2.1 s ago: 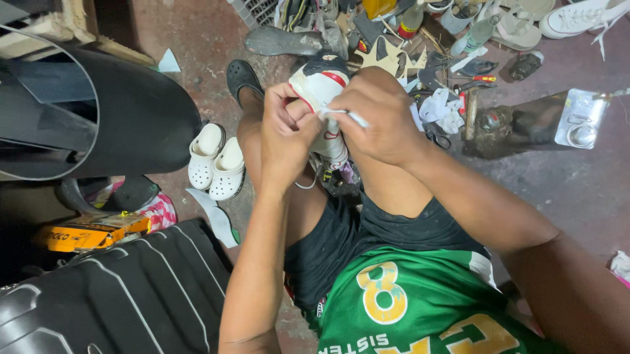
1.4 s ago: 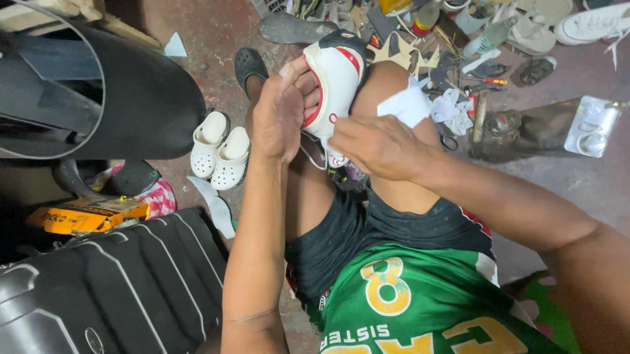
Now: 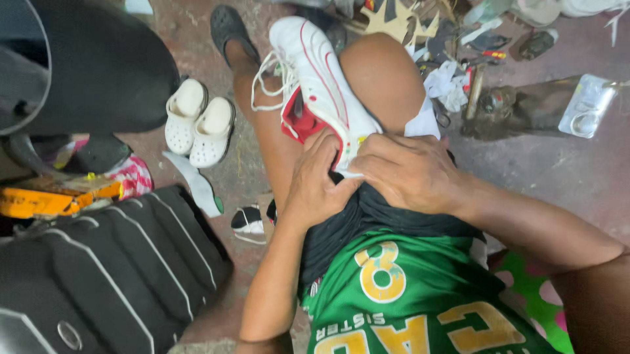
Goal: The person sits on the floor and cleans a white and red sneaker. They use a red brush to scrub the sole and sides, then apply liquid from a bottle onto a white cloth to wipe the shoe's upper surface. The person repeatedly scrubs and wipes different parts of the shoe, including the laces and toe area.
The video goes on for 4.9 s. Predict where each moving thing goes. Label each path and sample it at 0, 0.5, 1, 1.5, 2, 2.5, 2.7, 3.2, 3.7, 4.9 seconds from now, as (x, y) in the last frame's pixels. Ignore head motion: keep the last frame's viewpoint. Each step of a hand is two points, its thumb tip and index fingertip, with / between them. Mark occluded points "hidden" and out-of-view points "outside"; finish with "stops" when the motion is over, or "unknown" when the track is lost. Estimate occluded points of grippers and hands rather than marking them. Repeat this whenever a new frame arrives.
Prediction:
white and red sneaker: (320, 93) (310, 96) (312, 105) (312, 108) (303, 96) (296, 103) (293, 110) (288, 97) (326, 109) (362, 138)
white wiping cloth: (354, 171) (338, 107) (305, 112) (297, 85) (368, 127) (352, 169) (394, 120) (489, 86) (391, 126) (415, 112)
left hand: (367, 175)/(347, 141) (362, 175)/(340, 142) (363, 176)/(340, 145) (361, 175)/(334, 135) (347, 177)/(328, 131) (337, 186)/(313, 130) (323, 185)/(306, 131) (300, 131)/(286, 86) (301, 104)/(319, 84) (308, 91)/(335, 81)
right hand: (366, 169)/(355, 159) (350, 117)/(340, 108) (315, 117)/(311, 110) (303, 90)/(303, 84) (354, 140)/(345, 129) (361, 165)/(351, 159) (394, 133)/(390, 120) (498, 91)/(503, 86) (380, 152)/(372, 72) (426, 115)/(420, 106)

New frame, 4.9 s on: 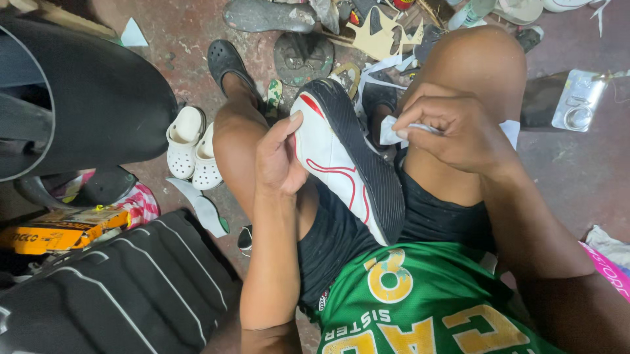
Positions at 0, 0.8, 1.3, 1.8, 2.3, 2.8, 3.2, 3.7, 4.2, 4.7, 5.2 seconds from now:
white and red sneaker: (346, 157) (360, 166) (352, 156) (333, 159) (290, 127) (291, 113) (316, 116) (347, 135) (362, 170) (345, 171) (339, 169)
white wiping cloth: (399, 129) (351, 141) (461, 119) (488, 104) (433, 128) stops
folded red sandpaper piece: hidden hidden hidden hidden hidden (462, 158) (455, 153) (502, 107) (424, 139) (373, 148) (356, 133)
left hand: (293, 116)/(318, 106) (312, 111)/(345, 100) (298, 118)/(327, 105) (272, 127)/(296, 111) (243, 111)/(255, 98) (257, 100)/(264, 92) (283, 100)/(284, 85) (321, 126)/(319, 93) (339, 155)/(342, 125) (331, 150)/(330, 130) (330, 145)/(329, 132)
right hand: (404, 134)/(397, 126) (356, 147)/(344, 136) (451, 92)/(451, 91) (488, 75)/(486, 80) (464, 160)/(462, 157) (464, 151)/(471, 150) (453, 145)/(461, 152) (504, 117)/(511, 110) (429, 153)/(428, 130) (374, 149)/(374, 134) (344, 133)/(346, 127)

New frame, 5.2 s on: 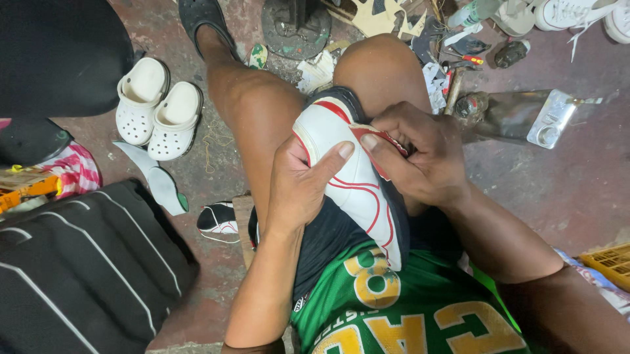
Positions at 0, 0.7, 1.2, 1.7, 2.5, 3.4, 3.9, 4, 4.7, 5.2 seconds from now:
white and red sneaker: (352, 177) (363, 183) (377, 183) (370, 184) (371, 182) (377, 182) (374, 183) (375, 182) stops
folded red sandpaper piece: (382, 140) (400, 152) (406, 141) (401, 146) (412, 158) (403, 145) (394, 95) (410, 86) (415, 158) (402, 138)
left hand: (347, 148)/(347, 131) (365, 155)/(364, 138) (372, 153)/(368, 136) (358, 149)/(356, 134) (364, 145)/(359, 133) (365, 147)/(358, 130) (362, 145)/(356, 132) (361, 145)/(356, 131) (367, 144)/(360, 130) (366, 142)/(359, 127)
right hand: (367, 138)/(372, 131) (376, 142)/(385, 136) (388, 140)/(394, 133) (391, 149)/(396, 140) (387, 149)/(395, 142) (381, 140)/(392, 133) (380, 96)/(392, 88) (398, 97)/(406, 87) (390, 145)/(400, 139) (382, 132)/(394, 126)

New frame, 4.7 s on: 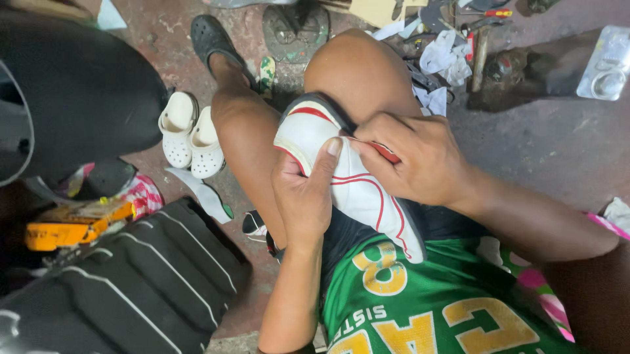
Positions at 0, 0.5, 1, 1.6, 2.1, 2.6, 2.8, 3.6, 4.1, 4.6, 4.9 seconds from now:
white and red sneaker: (354, 179) (354, 175) (351, 179) (344, 179) (336, 179) (336, 200) (337, 198) (357, 181) stops
folded red sandpaper piece: (379, 149) (363, 131) (347, 116) (342, 92) (398, 131) (413, 116) (389, 130) (368, 136) (375, 149) (351, 112) (351, 120)
left hand: (335, 144)/(328, 131) (333, 142)/(326, 128) (328, 144)/(320, 127) (317, 150)/(311, 130) (299, 164)/(296, 130) (296, 169)/(297, 138) (299, 170)/(299, 139) (341, 150)/(336, 135) (339, 148)/(330, 134) stops
right hand: (352, 141)/(359, 134) (343, 130)/(351, 122) (329, 120)/(339, 112) (344, 96)/(339, 82) (405, 155)/(378, 105) (399, 133)/(396, 130) (389, 150)/(388, 132) (357, 140)/(367, 135) (364, 145)/(370, 140) (351, 118)/(361, 111) (351, 127)/(356, 106)

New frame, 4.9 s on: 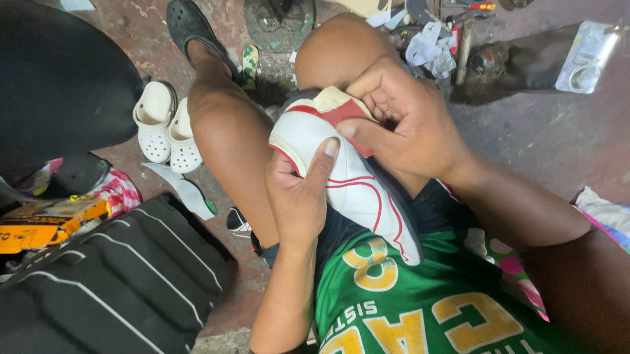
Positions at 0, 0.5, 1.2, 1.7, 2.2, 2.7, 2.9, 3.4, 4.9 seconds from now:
white and red sneaker: (350, 177) (351, 177) (352, 178) (351, 177) (347, 175) (324, 184) (312, 198) (266, 193) (320, 124)
folded red sandpaper piece: (346, 114) (355, 114) (349, 114) (350, 80) (352, 121) (380, 92) (380, 106) (366, 140) outside
left hand: (331, 145)/(322, 124) (332, 143)/(323, 126) (333, 141)/(324, 123) (330, 142)/(321, 125) (325, 145)/(318, 127) (268, 169)/(272, 117) (239, 182)/(248, 122) (180, 171)/(222, 127) (228, 207)/(268, 162)
right hand: (346, 121)/(352, 100) (345, 127)/(355, 112) (347, 123)/(353, 107) (347, 91)/(360, 73) (335, 119)/(345, 99) (377, 93)/(373, 65) (384, 108)/(380, 89) (366, 146)/(351, 122) (418, 30)/outside

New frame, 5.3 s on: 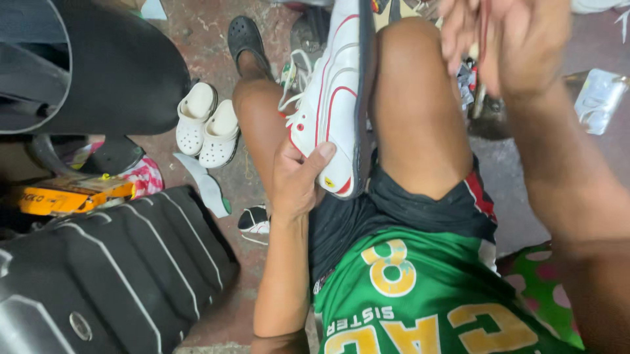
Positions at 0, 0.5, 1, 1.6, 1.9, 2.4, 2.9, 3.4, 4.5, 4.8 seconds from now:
white and red sneaker: (335, 98) (336, 97) (329, 100) (331, 98) (325, 97) (327, 96) (327, 100) (319, 98) (318, 121) (313, 118)
folded red sandpaper piece: (482, 34) (404, 138) (385, 147) (386, 148) (386, 152) (379, 125) (390, 106) (378, 130) (417, 126) (414, 132)
left hand: (331, 149)/(328, 121) (357, 143)/(346, 121) (356, 141)/(349, 126) (362, 138)/(353, 120) (361, 137)/(351, 121) (360, 138)/(350, 122) (355, 139)/(338, 119) (354, 137)/(347, 125) (309, 170)/(306, 135) (325, 169)/(311, 141)
right hand: (504, 1)/(468, 13) (403, 141)/(409, 130) (381, 135)/(389, 139) (387, 135)/(390, 130) (384, 134)/(387, 136) (379, 128)/(385, 128) (381, 101)/(386, 103) (369, 128)/(377, 124) (413, 148)/(402, 113) (404, 147)/(403, 128)

